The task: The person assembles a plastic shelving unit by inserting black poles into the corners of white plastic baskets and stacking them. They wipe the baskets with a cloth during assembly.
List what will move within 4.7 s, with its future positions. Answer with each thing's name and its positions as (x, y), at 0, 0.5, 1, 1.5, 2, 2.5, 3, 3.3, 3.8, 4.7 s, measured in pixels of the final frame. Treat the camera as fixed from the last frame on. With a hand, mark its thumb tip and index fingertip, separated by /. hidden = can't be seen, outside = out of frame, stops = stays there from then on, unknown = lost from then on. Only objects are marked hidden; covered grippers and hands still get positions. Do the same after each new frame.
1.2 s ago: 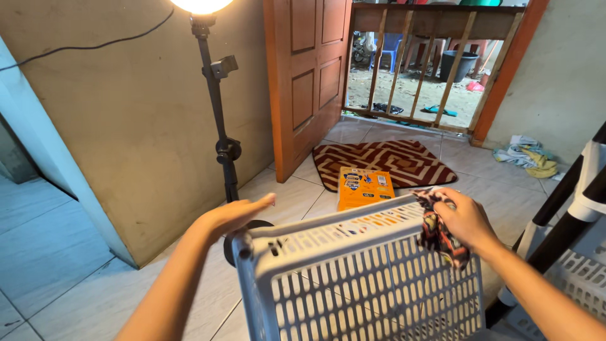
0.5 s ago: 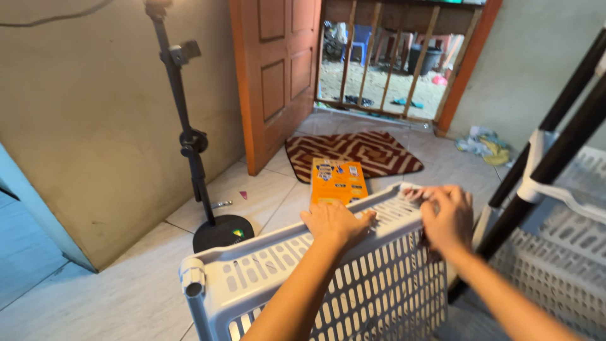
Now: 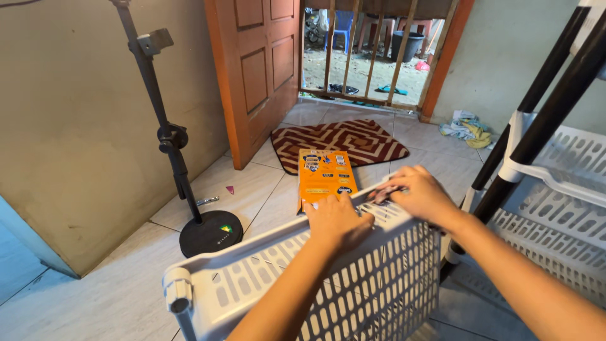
white perforated plastic basket: (327, 275) (335, 260) (313, 207) (336, 168) (322, 179) (322, 170) (329, 172) (331, 167) (328, 165) (305, 166)
dark patterned cloth: (390, 194) (381, 186) (394, 119) (386, 87) (258, 122) (304, 124) (343, 125) (369, 122) (436, 120) (427, 120)
left hand: (365, 212)/(342, 203) (351, 200)/(337, 213) (294, 145)/(289, 163) (252, 101)/(262, 123) (226, 96)/(223, 102) (235, 104)/(239, 105) (244, 108)/(247, 108) (249, 109)/(248, 113) (256, 106)/(251, 106) (281, 83)/(278, 93)
right hand: (387, 194)/(381, 188) (385, 187)/(384, 182) (393, 122)/(395, 109) (372, 72)/(370, 80) (257, 127)/(257, 119) (306, 97)/(308, 98) (270, 106)/(277, 107) (311, 94)/(317, 101) (372, 83)/(374, 85) (435, 100)/(427, 99)

